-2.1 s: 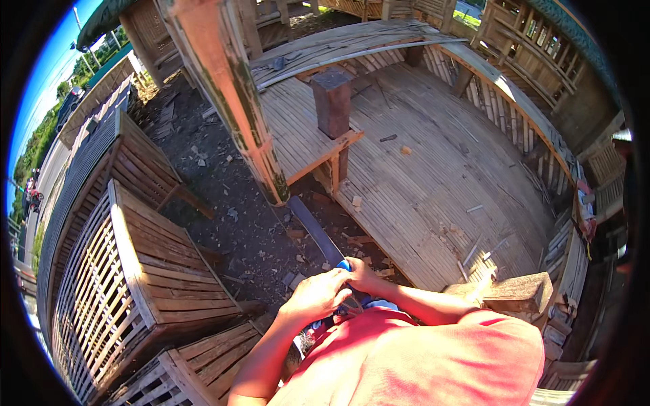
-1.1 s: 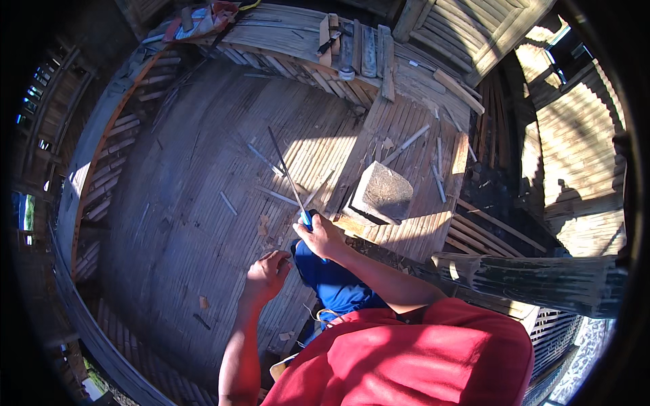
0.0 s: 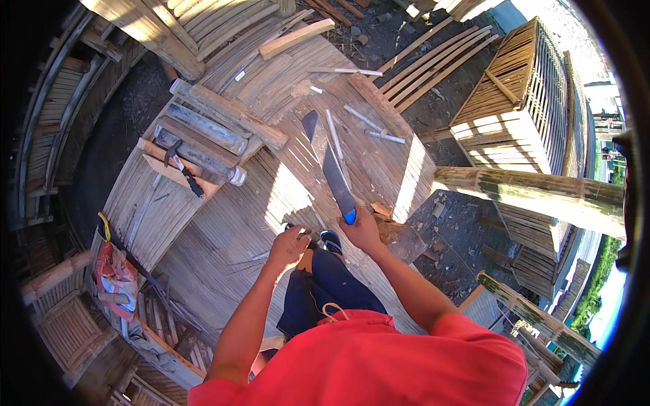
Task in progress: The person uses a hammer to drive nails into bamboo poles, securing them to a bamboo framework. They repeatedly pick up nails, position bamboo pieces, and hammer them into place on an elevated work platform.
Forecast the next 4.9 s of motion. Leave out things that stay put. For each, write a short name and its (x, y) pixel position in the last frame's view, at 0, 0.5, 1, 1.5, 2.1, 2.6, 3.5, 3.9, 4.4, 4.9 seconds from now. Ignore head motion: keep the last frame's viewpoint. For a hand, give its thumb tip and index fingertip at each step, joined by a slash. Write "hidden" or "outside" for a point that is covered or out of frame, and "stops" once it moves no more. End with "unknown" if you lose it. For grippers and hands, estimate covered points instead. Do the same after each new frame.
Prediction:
machete with blue handle: (333, 173) (329, 87) (323, 82) (290, 66) (96, 90) (37, 103) hidden (100, 133) (245, 165) (412, 255)
narrow bamboo strip: hidden hidden hidden (256, 89) (83, 136) hidden hidden hidden (200, 194) (370, 252)
left hand: (310, 239)/(308, 234) (307, 178)/(307, 176) (308, 150)/(308, 150) (261, 104)/(262, 107) (90, 179)/(89, 165) unknown
right hand: (340, 219)/(349, 213) (343, 124)/(348, 118) (334, 114)/(339, 109) (270, 98)/(273, 98) (103, 171)/(104, 160) (58, 159)/(61, 147) unknown

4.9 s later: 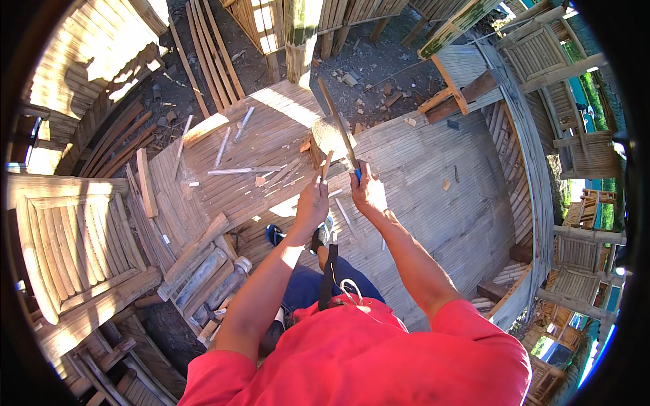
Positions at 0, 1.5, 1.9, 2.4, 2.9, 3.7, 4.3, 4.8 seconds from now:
machete with blue handle: (340, 130) (325, 118) (329, 120) (320, 124) (316, 121) (330, 122) (322, 124) (332, 129)
narrow bamboo strip: (325, 171) (329, 163) (325, 164) (314, 148) (318, 142) (314, 150) (314, 152) (323, 161)
left hand: (325, 186)/(321, 176) (326, 178)/(325, 165) (312, 178)/(313, 167) (299, 152)/(312, 144) (299, 150)/(311, 141) (297, 158)/(310, 147) (298, 164)/(308, 148) (319, 172)/(321, 177)
right hand: (352, 175)/(359, 161) (342, 164)/(349, 158) (345, 166)/(353, 161) (346, 161)/(351, 155) (349, 159)/(354, 152) (349, 160)/(357, 154) (345, 165)/(352, 158) (349, 171)/(354, 161)

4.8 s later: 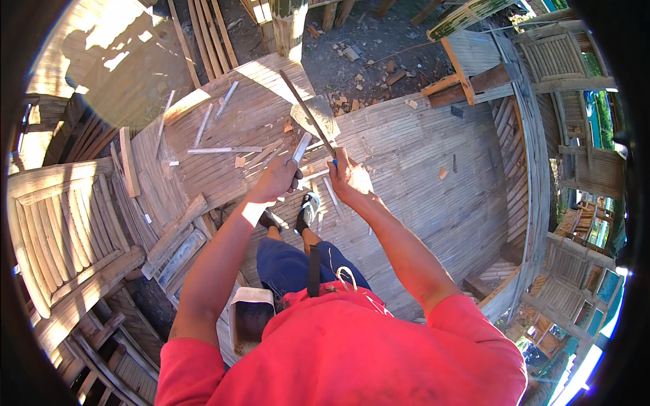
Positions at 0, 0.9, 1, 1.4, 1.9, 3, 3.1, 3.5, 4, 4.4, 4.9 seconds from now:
machete with blue handle: (310, 117) (282, 131) (246, 159) (185, 285) stops
claw hammer: hidden (203, 292) (203, 292) (203, 292) (199, 289) (230, 401) (230, 404) outside hidden hidden hidden
narrow bamboo strip: (301, 149) (293, 153) (267, 187) (217, 317) (209, 357) (233, 403) (233, 405) outside hidden hidden hidden
left hand: (295, 162)/(298, 167) (292, 175)/(291, 180) (267, 204)/(268, 209) (223, 323)/(218, 320) (213, 365)/(212, 365) (288, 370)/(282, 368) (288, 368)/(282, 366) (284, 378)/(281, 376) outside unknown
right hand: (330, 163)/(336, 152) (320, 172)/(322, 159) (294, 194)/(290, 174) (218, 279)/(202, 269) (213, 281)/(206, 275) (240, 397)/(235, 392) (239, 399)/(235, 394) outside/(218, 405) unknown

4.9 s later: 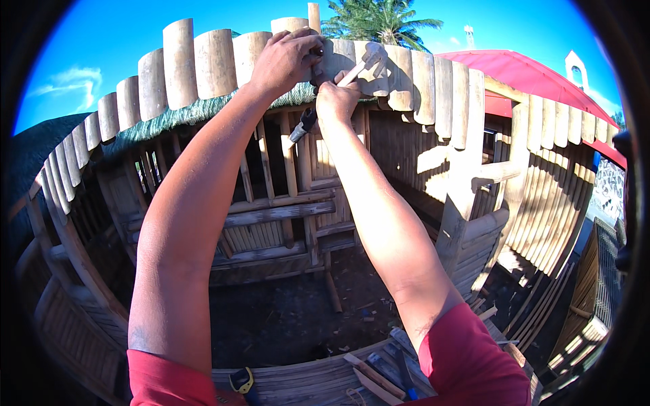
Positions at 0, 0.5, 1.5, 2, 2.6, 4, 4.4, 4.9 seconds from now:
claw hammer: (343, 83) (352, 86) (360, 75) (350, 78) (377, 192) (413, 377) (425, 367) (425, 367)
narrow bamboo strip: (315, 41) (314, 39) (316, 41) (314, 40) (334, 158) (389, 387) (401, 392) (401, 392)
left hand: (315, 57)/(316, 48) (314, 55)/(317, 42) (317, 53)/(316, 38) (316, 52)/(317, 35) (333, 174)/(332, 160) (394, 383)/(394, 380) (398, 381)/(398, 377) (413, 377)/(414, 379)
right hand: (318, 75)/(331, 81) (326, 80)/(338, 86) (360, 107)/(364, 106) (352, 113)/(358, 115) (363, 225)/(367, 221) (407, 391)/(411, 392) (430, 377)/(430, 375) (438, 358)/(439, 356)

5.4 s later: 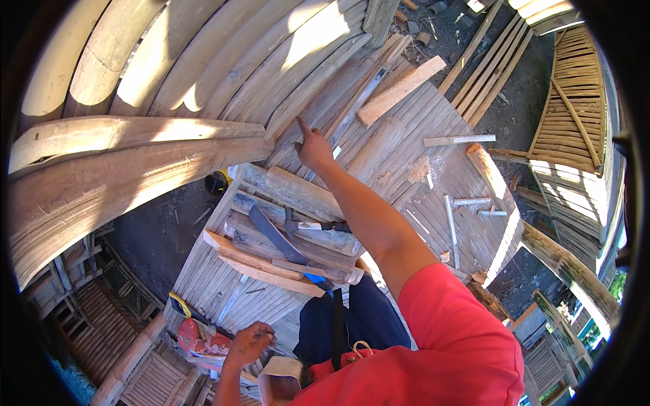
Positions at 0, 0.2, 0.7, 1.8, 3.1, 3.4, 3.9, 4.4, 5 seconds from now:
machete with blue handle: (282, 244) (282, 244) (282, 244) (282, 244) (318, 264) (414, 315) (483, 378) (487, 384) (527, 405)
wide weathered bamboo slat: (320, 110) (318, 107) (313, 208) (243, 363) (261, 374) (397, 393) (501, 398) (503, 399) (509, 395)
left hand: (269, 334)/(270, 331) (268, 340)/(268, 337) (259, 346)/(261, 341) (280, 370)/(261, 354) (260, 324)/(257, 313) (380, 351)/(385, 344) (494, 389)/(500, 384) (499, 392)/(504, 386) (506, 383)/(511, 380)
right hand: (294, 150)/(297, 126) (291, 139)/(297, 120) (309, 217)/(333, 191) (277, 319)/(267, 326) (329, 307)/(340, 292) (392, 348)/(399, 343) (461, 388)/(471, 383) (467, 402)/(477, 395) outside

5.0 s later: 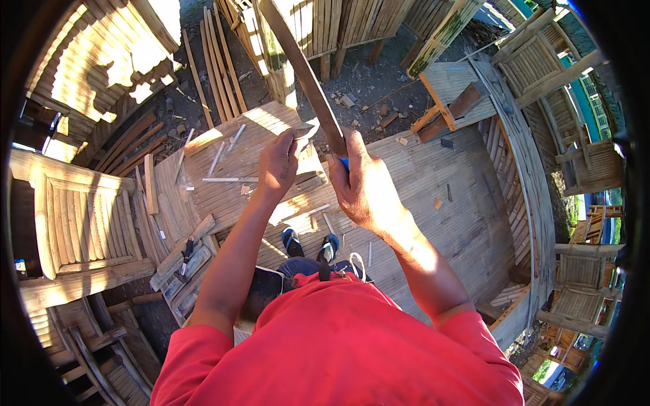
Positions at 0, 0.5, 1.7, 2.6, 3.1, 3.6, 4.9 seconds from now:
machete with blue handle: (310, 86) (298, 90) (318, 86) (304, 91) (356, 130) (476, 143) (528, 121)
wide weathered bamboo slat: (304, 133) (304, 135) (330, 111) (295, 131) (281, 136) (440, 134) (509, 106)
split-off bamboo sliver: hidden hidden (374, 102) (419, 202) stops
left hand: (298, 143)/(298, 133) (301, 145)/(300, 133) (333, 103)/(330, 98) (288, 137)/(291, 128) (278, 139)/(282, 128) (443, 143)/(441, 138) (508, 110)/(507, 107)
right hand: (331, 159)/(338, 134) (326, 153)/(337, 141) (347, 142)/(353, 130) (308, 143)/(317, 126) (354, 156)/(356, 152) (477, 156)/(476, 157) (527, 122)/(527, 124)

